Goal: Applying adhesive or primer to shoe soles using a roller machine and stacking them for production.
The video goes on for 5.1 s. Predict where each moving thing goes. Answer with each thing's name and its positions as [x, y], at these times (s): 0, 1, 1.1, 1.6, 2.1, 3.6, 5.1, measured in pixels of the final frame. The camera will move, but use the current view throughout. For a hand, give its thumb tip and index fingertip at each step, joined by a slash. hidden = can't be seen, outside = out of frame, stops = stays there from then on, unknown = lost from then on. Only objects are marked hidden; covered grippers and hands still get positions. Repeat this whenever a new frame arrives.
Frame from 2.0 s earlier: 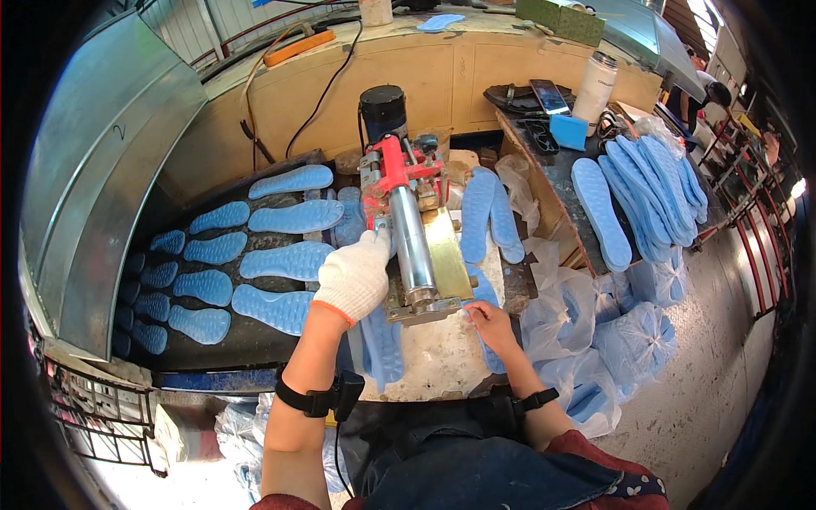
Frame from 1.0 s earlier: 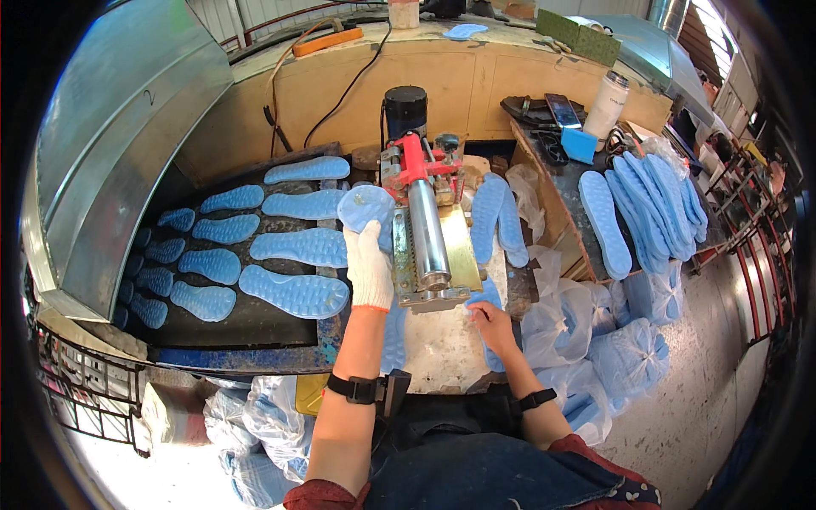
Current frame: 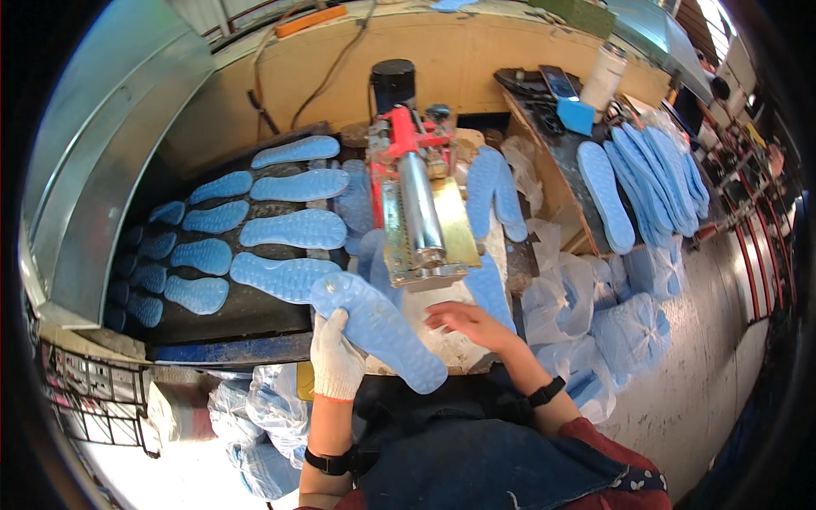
blue shoe sole: [379, 331] [403, 318] [415, 322] [429, 298] stops
stack of blue soles: hidden hidden hidden hidden hidden [542, 388] [566, 320]
left hand: [342, 314]/[338, 287] [398, 290]/[359, 263] [405, 293]/[372, 265] [395, 296]/[376, 273] [379, 299]/[358, 278] [373, 295]/[352, 278] [559, 331]/[560, 306]
right hand: [447, 314]/[434, 307] [484, 307]/[506, 279] [482, 309]/[505, 285] [464, 295]/[485, 272] [563, 385]/[561, 387] [539, 391]/[531, 395] [556, 372]/[551, 378]

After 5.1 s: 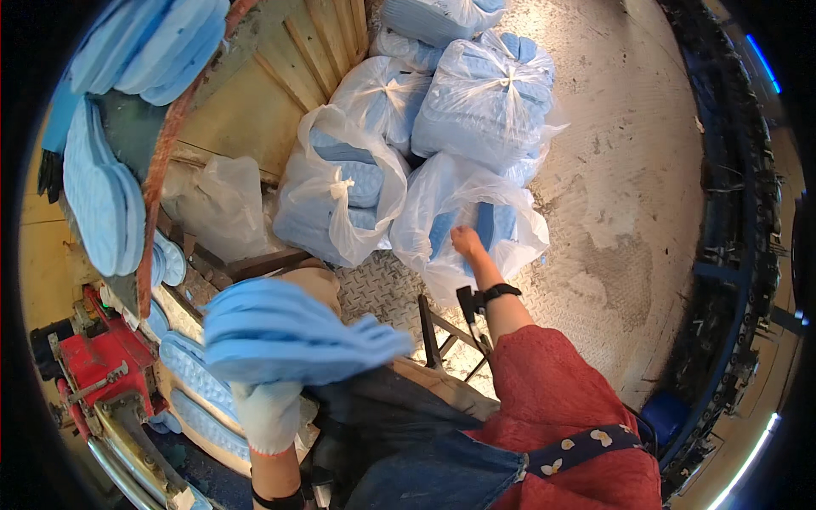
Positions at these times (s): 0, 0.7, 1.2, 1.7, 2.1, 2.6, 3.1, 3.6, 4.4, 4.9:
stack of blue soles: [293, 334] [296, 389] [281, 452] [271, 493] [257, 472] [242, 470] stops
stack of blue soles: [449, 233] [455, 246] [453, 280] [294, 336] [266, 340] [266, 367] [292, 392] [296, 378] [274, 355] [288, 368]
left hand: [295, 376]/[267, 325] [244, 386]/[270, 378] [236, 461]/[246, 402] [237, 494]/[232, 468] [233, 475]/[214, 469] [257, 459]/[226, 439] [281, 427]/[273, 371] [281, 412]/[279, 363] [255, 387]/[269, 347] [252, 393]/[267, 352]
right hand: [446, 224]/[448, 231] [459, 238]/[450, 233] [494, 321]/[459, 292] [380, 383]/[327, 342] [313, 367]/[282, 327] [314, 403]/[276, 347] [443, 248]/[441, 237] [496, 241]/[511, 221] [341, 415]/[297, 390] [452, 230]/[454, 222]

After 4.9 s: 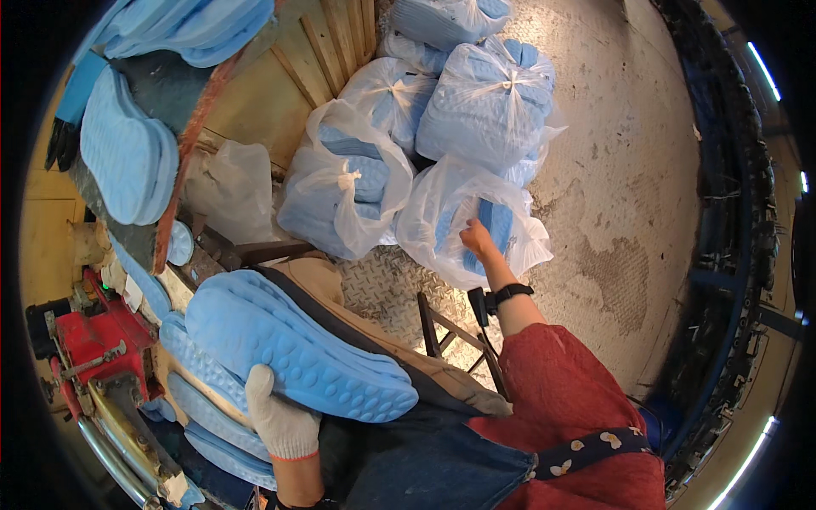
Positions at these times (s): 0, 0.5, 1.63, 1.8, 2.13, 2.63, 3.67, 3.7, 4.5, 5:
stack of blue soles: [293, 347] [303, 344] [293, 396] [296, 435] [277, 495] [287, 469] [278, 371] [277, 370] [225, 356] [227, 360]
small pile of blue soles: [201, 360] [201, 360] [201, 360] [201, 360] [201, 360] [201, 360] [201, 360] [201, 360] [191, 394] [190, 376]
blue shoe sole: hidden [440, 222] [447, 244] [376, 310] hidden hidden hidden hidden hidden hidden
left hand: [256, 370]/[272, 332] [259, 369]/[276, 332] [308, 443]/[295, 375] [356, 473]/[307, 401] outside/[252, 472] outside/[239, 487] [225, 430]/[203, 427] [231, 415]/[203, 411] [208, 392]/[189, 393] [232, 372]/[184, 376]
right hand: [452, 227]/[455, 220] [411, 215]/[405, 194] [460, 236]/[471, 228] [404, 324]/[415, 304] [301, 445]/[269, 389] [314, 489]/[270, 400] [265, 331]/[256, 306] [262, 330]/[255, 305] [205, 338]/[206, 303] [217, 312]/[212, 268]

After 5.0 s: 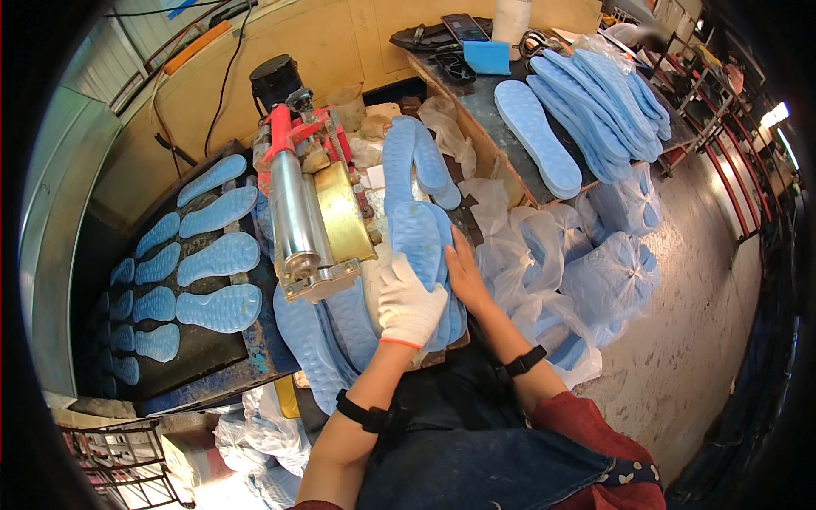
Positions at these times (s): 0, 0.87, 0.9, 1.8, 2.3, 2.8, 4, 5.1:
stack of blue soles: [314, 344] [314, 344] [314, 344] [320, 340] [332, 331] [337, 315] [332, 328] [332, 328]
stack of blue soles: [440, 274] [430, 275] [430, 275] [430, 275] [430, 275] [430, 275] [430, 275] [420, 283]
left hand: [435, 283]/[393, 252] [351, 366]/[337, 338] [336, 372]/[321, 347] [348, 369]/[300, 353] [345, 339]/[284, 321] [347, 315]/[317, 289] [373, 347]/[352, 325] [418, 316]/[385, 281]
right hand: [447, 249]/[456, 228] [439, 307]/[435, 284] [418, 321]/[412, 296] [363, 315]/[376, 284] [371, 321]/[382, 290] [387, 311]/[391, 275] [463, 268]/[454, 262] [460, 279]/[473, 256]

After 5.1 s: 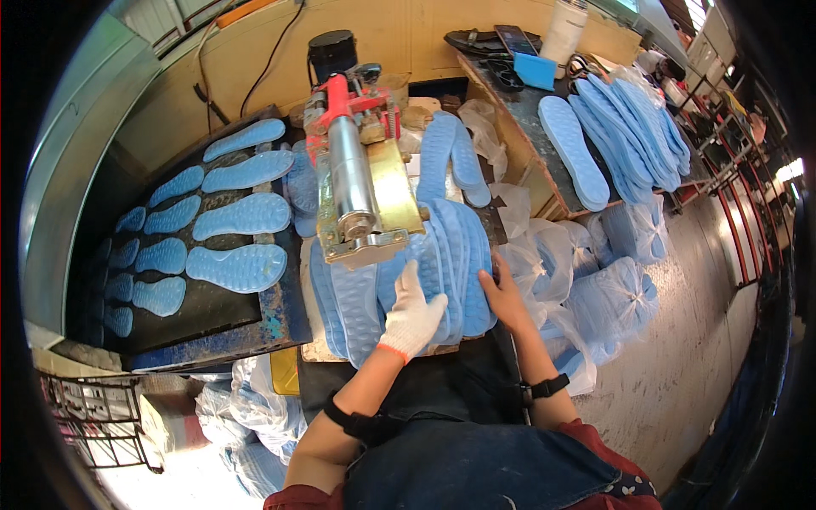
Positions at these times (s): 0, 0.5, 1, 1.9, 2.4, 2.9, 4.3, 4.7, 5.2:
stack of blue soles: [349, 303] [349, 303] [349, 303] [349, 303] [349, 303] [353, 287] [353, 288] [365, 287] [355, 299]
left hand: [440, 303]/[411, 264] [438, 361]/[432, 313] [431, 348]/[433, 296] [441, 329]/[421, 298] [438, 317]/[409, 289] [379, 312]/[375, 286] [355, 308]/[341, 282] [371, 297]/[349, 292] [351, 313]/[346, 308]
right hand: [481, 274]/[494, 254] [492, 284]/[497, 271] [482, 289]/[486, 274] [484, 288]/[488, 274] [486, 286]/[496, 268] [469, 293]/[468, 277] [395, 291]/[394, 268] [410, 287]/[403, 259] [391, 295]/[383, 271]

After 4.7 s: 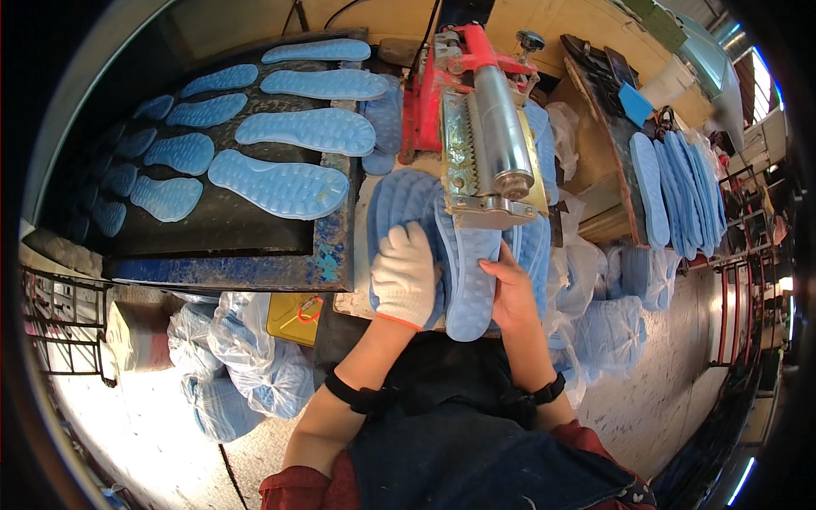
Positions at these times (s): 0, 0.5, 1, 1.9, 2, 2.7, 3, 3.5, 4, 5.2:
stack of blue soles: [440, 249] [423, 259] [419, 262] [414, 269] [415, 269] [419, 267] [421, 270] [419, 277] [415, 280] [412, 250]
left hand: [426, 260]/[408, 248] [406, 272]/[398, 264] [397, 276]/[396, 258] [413, 289]/[386, 242] [411, 285]/[390, 238] [382, 250]/[384, 227] [361, 237]/[384, 220] [344, 229]/[381, 221] [341, 229]/[376, 222] [380, 142]/[383, 130]
right hand: [484, 263]/[478, 231] [464, 265]/[453, 237] [430, 278]/[434, 244] [428, 295]/[433, 256] [427, 290]/[435, 253] [433, 294]/[434, 249] [436, 307]/[434, 255] [463, 308]/[434, 275] [471, 314]/[438, 277] [532, 300]/[523, 285]

